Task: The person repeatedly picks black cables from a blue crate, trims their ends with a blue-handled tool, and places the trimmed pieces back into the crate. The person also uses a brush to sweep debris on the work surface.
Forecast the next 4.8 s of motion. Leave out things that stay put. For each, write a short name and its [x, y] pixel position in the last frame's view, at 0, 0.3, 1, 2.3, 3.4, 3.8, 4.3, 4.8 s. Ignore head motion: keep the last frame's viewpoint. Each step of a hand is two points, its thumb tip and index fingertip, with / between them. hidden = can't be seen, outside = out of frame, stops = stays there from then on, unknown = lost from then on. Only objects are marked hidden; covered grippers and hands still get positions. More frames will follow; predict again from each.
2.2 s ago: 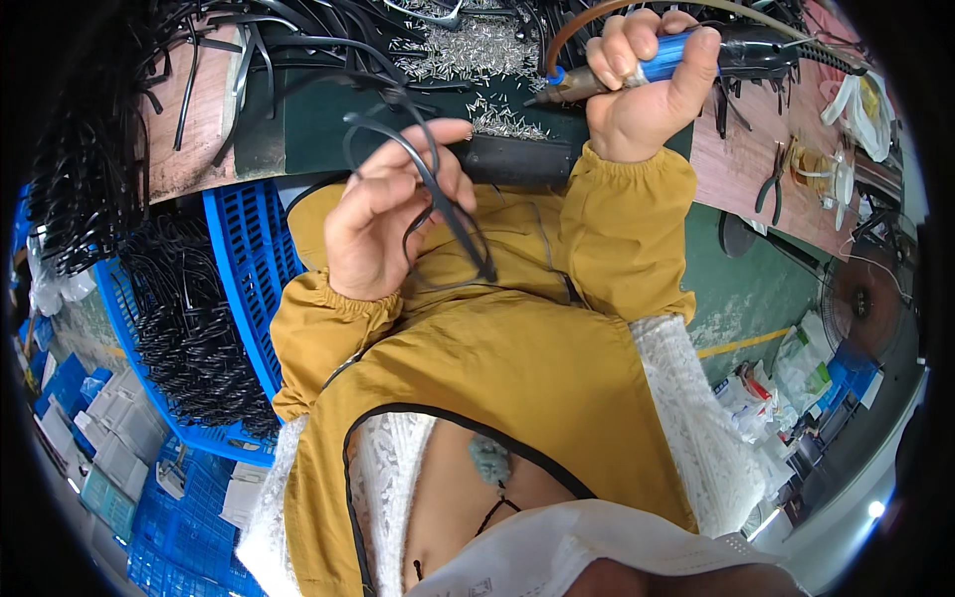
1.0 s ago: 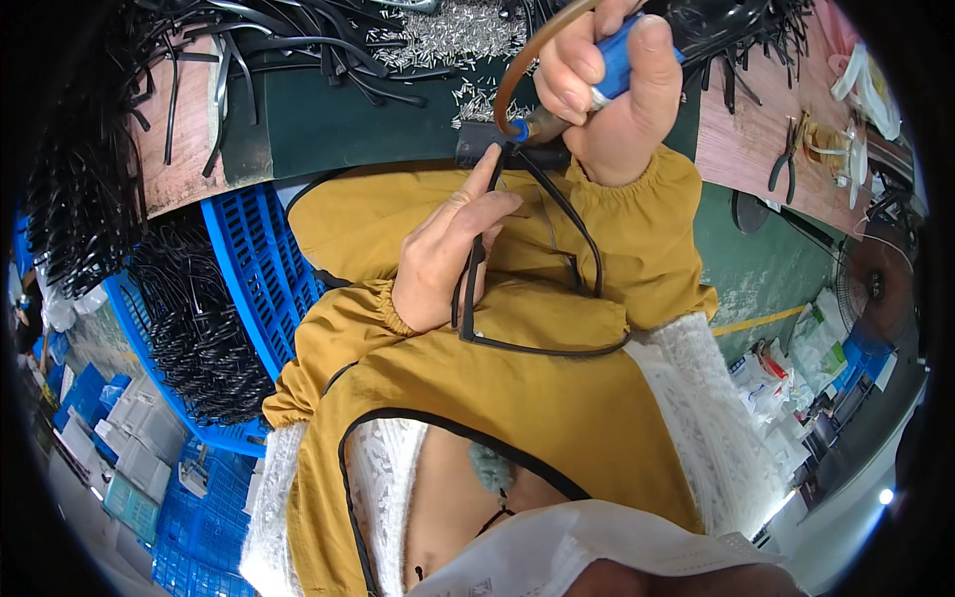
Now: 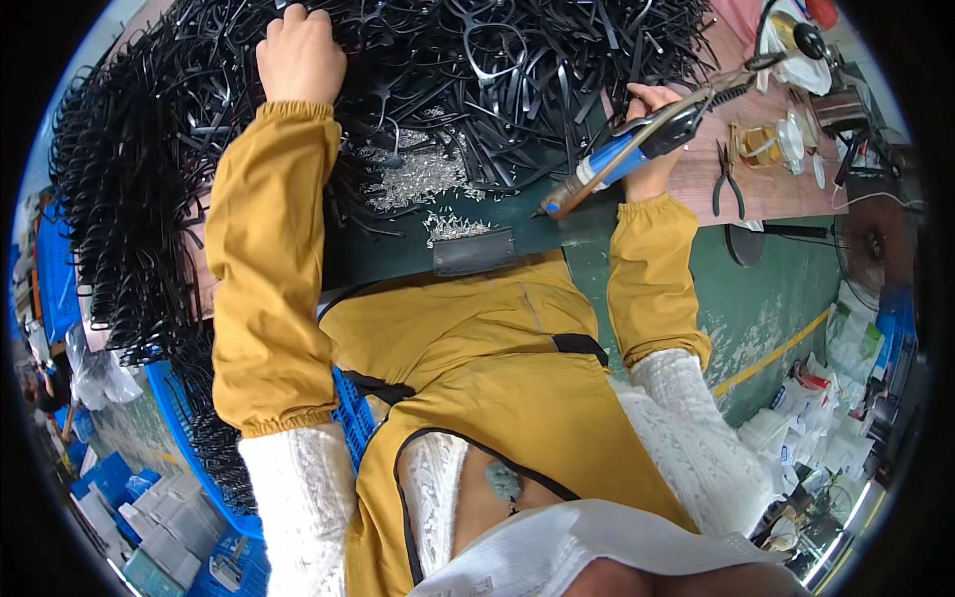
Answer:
blue electric screwdriver: [618, 158] [618, 158] [618, 158] [618, 158] [618, 158] [618, 158] [579, 136] [559, 160]
black eyeglass frame: hidden [335, 11] [348, 289] [364, 295] [471, 328] [439, 318] [438, 302] [486, 326]
black temple arm: hidden hidden [686, 169] [455, 308] hidden hidden hidden hidden
black temple arm: hidden hidden hidden hidden [506, 220] [462, 215] hidden hidden
left hand: [321, 21]/[306, 11] [301, 5]/outside [305, 251]/[326, 215] [330, 260]/[360, 238] [470, 295]/[502, 275] [447, 272]/[480, 254] [430, 267]/[459, 255] [480, 281]/[494, 280]
right hand: [637, 100]/[636, 90] [639, 63]/[627, 31] [675, 150]/[668, 152] [373, 168]/[334, 172] [481, 239]/[480, 233] [564, 231]/[565, 209] [617, 97]/[571, 70] [588, 135]/[532, 104]

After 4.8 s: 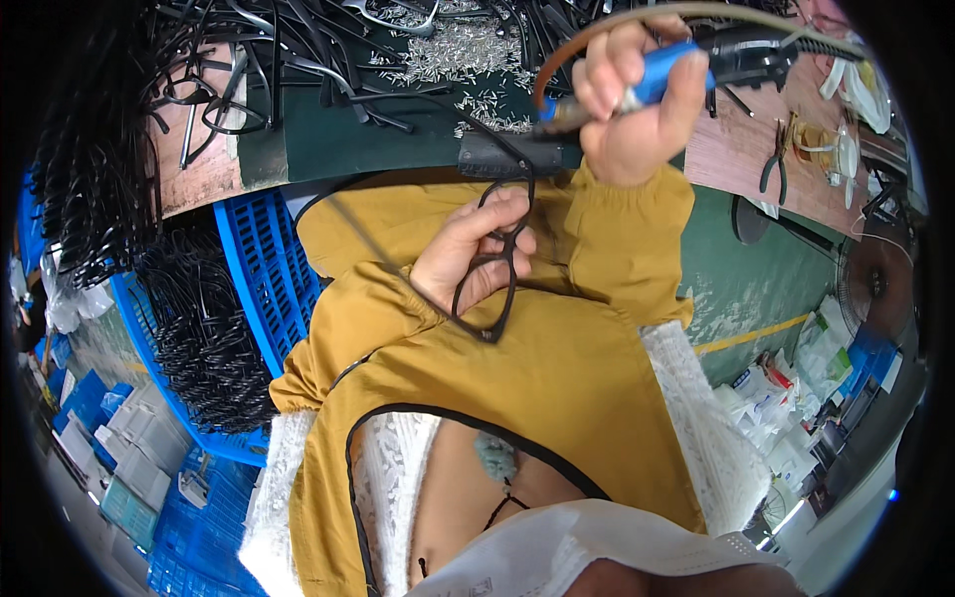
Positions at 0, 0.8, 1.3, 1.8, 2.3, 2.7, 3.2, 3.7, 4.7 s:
blue electric screwdriver: [664, 72] [641, 102] [650, 65] [622, 69] [605, 61] [718, 93] [717, 78] stops
black eyeglass frame: [507, 246] [504, 245] [453, 210] [460, 236] [458, 236] [156, 286] [183, 91] [190, 91] [204, 92]
black eyeglass frame: hidden hidden hidden hidden hidden hidden hidden outside [429, 207]
left hand: [512, 191]/[525, 193] [508, 191]/[534, 192] [486, 189]/[496, 164] [494, 214]/[502, 200] [494, 218]/[498, 198] [218, 252]/[200, 249] [236, 68]/[246, 68] outside [465, 217]/[417, 165]
right hand: [713, 58]/[642, 1] [658, 98]/[621, 74] [691, 29]/outside [649, 26]/outside [616, 17]/[596, 29] [754, 79]/[727, 51] [755, 72]/[731, 40] outside [516, 129]/[518, 123]

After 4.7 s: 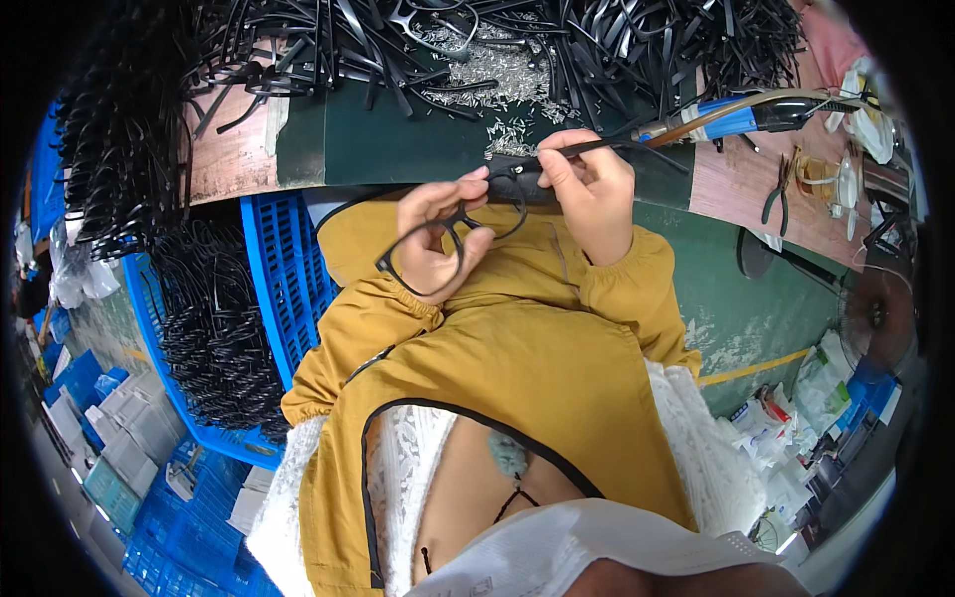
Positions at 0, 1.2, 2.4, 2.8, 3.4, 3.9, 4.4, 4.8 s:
blue electric screwdriver: [725, 118] [725, 118] [725, 118] [725, 118] [712, 117] [680, 111] [646, 144] [653, 71]
black eyeglass frame: [457, 221] [374, 192] [506, 250] [511, 247] [471, 198] [518, 265] [513, 260] [499, 249]
black temple arm: [597, 146] [510, 236] hidden hidden hidden hidden hidden hidden
black temple arm: hidden hidden [601, 146] [568, 144] hidden hidden hidden hidden
left hand: [489, 232]/[449, 181] [352, 145]/[409, 137] [516, 212]/[549, 211] [521, 210]/[550, 211] [468, 143]/[500, 125] [533, 213]/[549, 219] [530, 210]/[547, 216] [492, 192]/[542, 200]
right hand: [541, 155]/[543, 149] [381, 21]/[365, 18] [550, 159]/[551, 147] [536, 164]/[538, 151] [742, 85]/[714, 50] [713, 80]/[679, 58] [654, 138]/[629, 124] [711, 32]/[678, 25]

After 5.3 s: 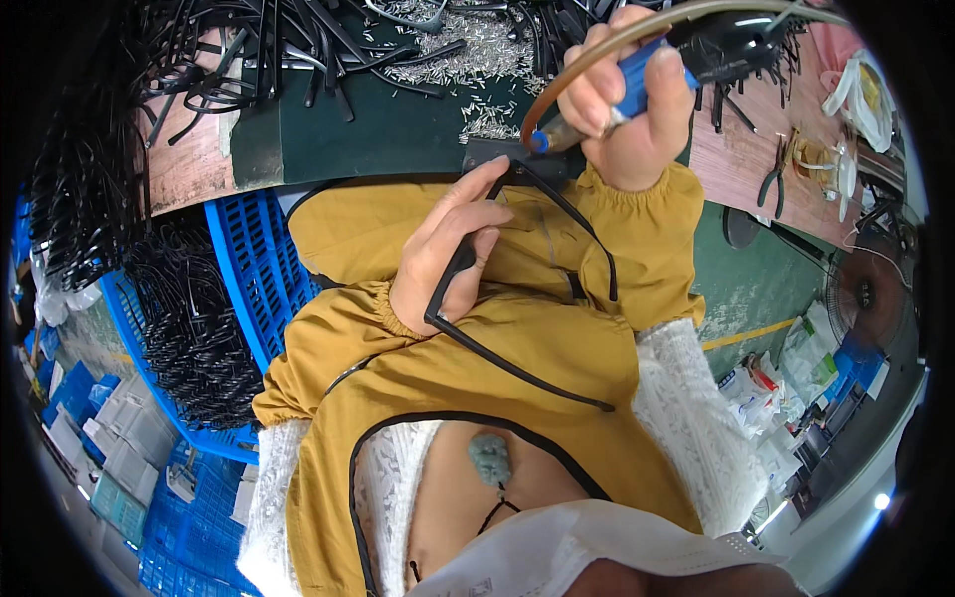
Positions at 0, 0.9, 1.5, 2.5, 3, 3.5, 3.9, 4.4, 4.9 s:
blue electric screwdriver: [642, 81] [623, 83] [718, 102] [728, 102] stops
black eyeglass frame: [463, 251] [456, 245] [168, 171] [189, 103] stops
black eyeglass frame: hidden hidden hidden outside outside [412, 166] [450, 227] [342, 190] [344, 180]
black temple arm: hidden hidden hidden hidden [742, 124] [591, 139] [565, 126] [467, 241] [464, 246]
left hand: [495, 224]/[510, 212] [486, 219]/[489, 208] [167, 166]/[144, 160] outside outside [422, 142]/[394, 94] [493, 236]/[448, 195] [337, 158]/[348, 129] [320, 139]/[358, 129]
right hand: [680, 12]/[629, 2] [660, 47]/[608, 52] [746, 85]/[721, 62] [679, 17]/[684, 17] [716, 119]/[709, 98] [551, 133]/[545, 128] [519, 127]/[514, 119] [388, 50]/outside outside

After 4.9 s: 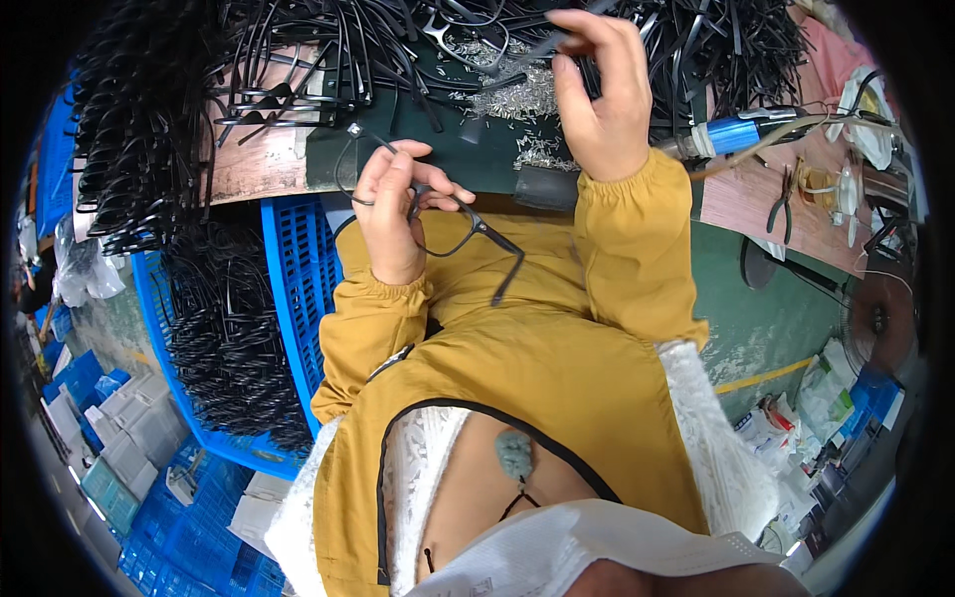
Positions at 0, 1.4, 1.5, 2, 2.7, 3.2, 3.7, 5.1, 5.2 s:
blue electric screwdriver: [731, 136] [731, 136] [723, 139] [696, 117] [675, 171] [692, 122] [673, 138] [732, 134] [734, 123]
black eyeglass frame: [412, 191] [545, 224] [526, 211] [545, 274] [543, 269] [488, 201] [522, 263] [215, 177] [235, 129]
black temple arm: [530, 57] [567, 136] hidden hidden hidden hidden hidden hidden hidden
left hand: [395, 152]/[426, 148] [560, 171]/[561, 144] [536, 164]/[553, 145] [557, 230]/[566, 228] [557, 216]/[572, 219] [487, 205]/[506, 134] [527, 247]/[554, 222] [234, 183]/[207, 168] [242, 137]/[206, 122]
right hand: [541, 41]/[551, 9] [756, 140]/[751, 118] [749, 117]/[734, 94] [731, 91]/[696, 70] [675, 167]/[659, 136] [726, 106]/[695, 96] [702, 103]/[659, 62] [764, 116]/[737, 107] [766, 125]/[731, 101]

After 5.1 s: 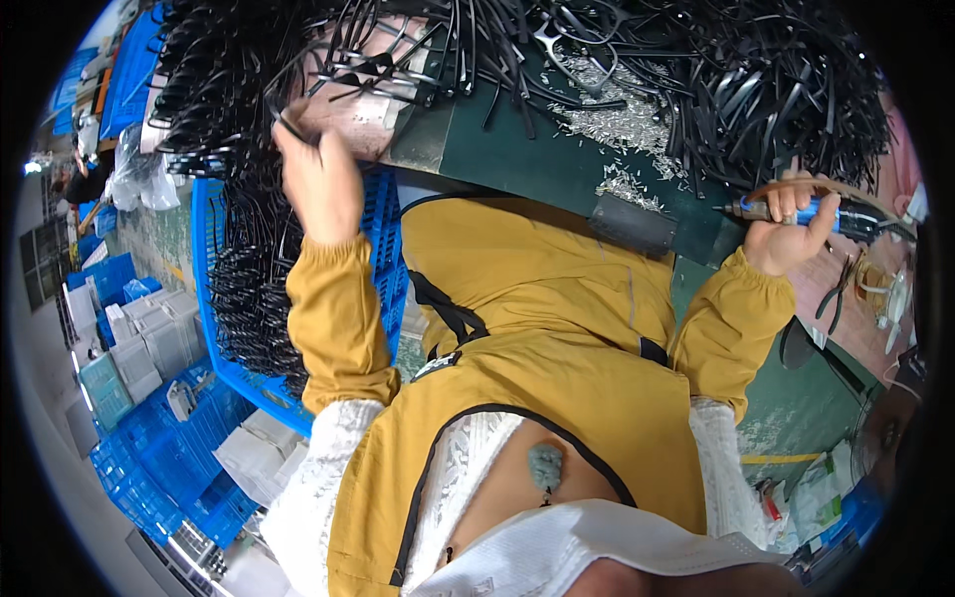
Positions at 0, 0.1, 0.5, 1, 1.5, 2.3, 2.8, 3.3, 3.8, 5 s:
black eyeglass frame: [298, 127] [327, 86] [394, 18] hidden hidden hidden hidden hidden hidden hidden
black eyeglass frame: hidden hidden hidden hidden [485, 81] [572, 238] [590, 269] [562, 225] [505, 192] [584, 273]
black temple arm: hidden hidden hidden [811, 261] [703, 262] [721, 221] [716, 224] [679, 232] [602, 281] hidden
left hand: [317, 137]/[292, 117] [333, 95]/[299, 72] [391, 36]/[394, 49] outside [478, 32]/[509, 11] [602, 250]/[588, 207] [622, 292]/[604, 242] [591, 228]/[569, 182] [480, 142]/[542, 152] [606, 229]/[634, 233]
right hand: [839, 202]/[816, 186] [839, 212]/[812, 178] [776, 114]/[784, 113] [821, 243]/[821, 216] [686, 237]/[688, 224] [675, 212]/[678, 203] [676, 209]/[679, 206] [652, 230]/[657, 202] [606, 15]/[598, 2] [678, 227]/[683, 211]

